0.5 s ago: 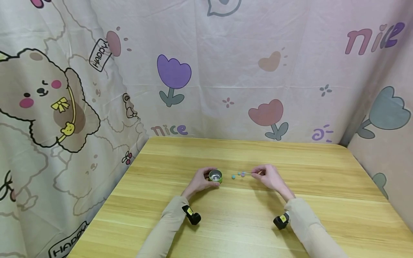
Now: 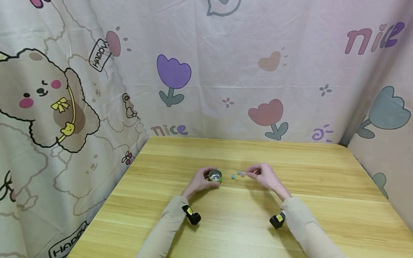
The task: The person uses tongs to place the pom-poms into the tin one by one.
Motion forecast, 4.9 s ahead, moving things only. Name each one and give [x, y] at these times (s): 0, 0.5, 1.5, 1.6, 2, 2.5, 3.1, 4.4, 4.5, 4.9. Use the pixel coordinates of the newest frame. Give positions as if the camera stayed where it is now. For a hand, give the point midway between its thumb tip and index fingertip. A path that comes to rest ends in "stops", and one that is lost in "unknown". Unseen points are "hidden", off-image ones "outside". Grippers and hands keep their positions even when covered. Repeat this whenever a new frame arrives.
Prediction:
small thin tongs: [248, 173] [241, 173] [230, 172] [229, 172] [227, 172] [226, 173] [231, 172] [253, 174] stops
small teal pom-pom: [239, 172] [232, 172] [220, 172] [220, 172] [217, 172] [216, 173] hidden hidden hidden hidden
right hand: [244, 175] [237, 175] [227, 175] [227, 175] [224, 175] [224, 176] [229, 174] [250, 177] stops

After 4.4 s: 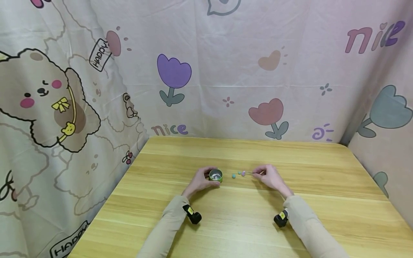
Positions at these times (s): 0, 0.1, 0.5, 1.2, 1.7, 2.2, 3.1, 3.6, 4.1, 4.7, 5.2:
small thin tongs: [253, 173] [253, 173] [252, 173] [251, 173] [252, 173] [253, 171] [249, 169] [243, 169] [236, 170] [231, 170] [228, 171]
pink pom-pom: [243, 173] [243, 173] [243, 173] [243, 173] [244, 173] [243, 171] [239, 168] [233, 169] [226, 169] [220, 170] [218, 172]
right hand: [250, 176] [250, 176] [249, 176] [250, 176] [251, 176] [251, 174] [246, 171] [240, 171] [233, 172] [227, 173] [225, 174]

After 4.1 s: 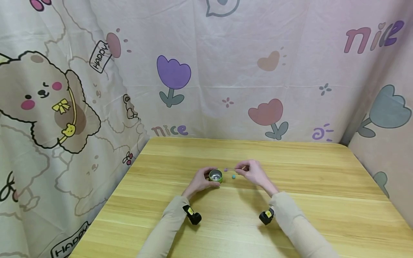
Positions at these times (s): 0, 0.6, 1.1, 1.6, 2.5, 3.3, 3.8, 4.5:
small thin tongs: [236, 170] [230, 170] [228, 172] [226, 173] [238, 173] [252, 172] stops
pink pom-pom: [226, 170] [220, 170] [218, 173] [216, 173] [215, 177] stops
right hand: [232, 172] [227, 173] [225, 174] [224, 175] [234, 175] [250, 175] stops

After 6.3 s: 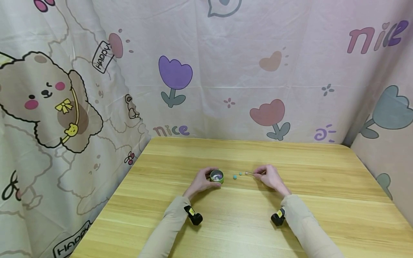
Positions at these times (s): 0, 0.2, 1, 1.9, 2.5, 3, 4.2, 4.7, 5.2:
small thin tongs: [254, 174] [254, 174] [251, 174] [244, 173] [236, 175] [231, 175] [230, 174] [247, 173] [253, 173]
small yellow pom-pom: [247, 173] [247, 173] [243, 173] [234, 173] [228, 175] [222, 175] hidden hidden hidden
right hand: [252, 176] [252, 176] [249, 176] [240, 177] [232, 178] [227, 178] [227, 177] [244, 176] [251, 176]

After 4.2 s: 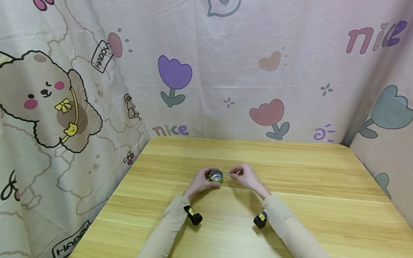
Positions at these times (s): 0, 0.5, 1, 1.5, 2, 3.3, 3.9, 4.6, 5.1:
small thin tongs: [230, 173] [247, 173] [253, 173] [250, 173] [249, 173] [247, 173] [247, 173] [244, 173] [240, 173]
small teal pom-pom: [240, 173] [240, 173] [240, 173] [240, 173] [240, 173] [240, 173] [239, 173] [235, 173] [231, 173]
right hand: [227, 177] [243, 175] [251, 175] [249, 176] [248, 176] [246, 177] [245, 176] [242, 176] [237, 176]

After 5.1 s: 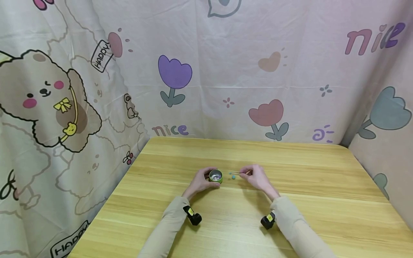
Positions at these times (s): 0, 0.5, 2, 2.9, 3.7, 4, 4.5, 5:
small thin tongs: [239, 173] [234, 173] [227, 174] [241, 174] stops
small teal pom-pom: [230, 173] [226, 172] [218, 174] hidden hidden hidden hidden hidden
right hand: [237, 176] [231, 176] [224, 175] [239, 177] stops

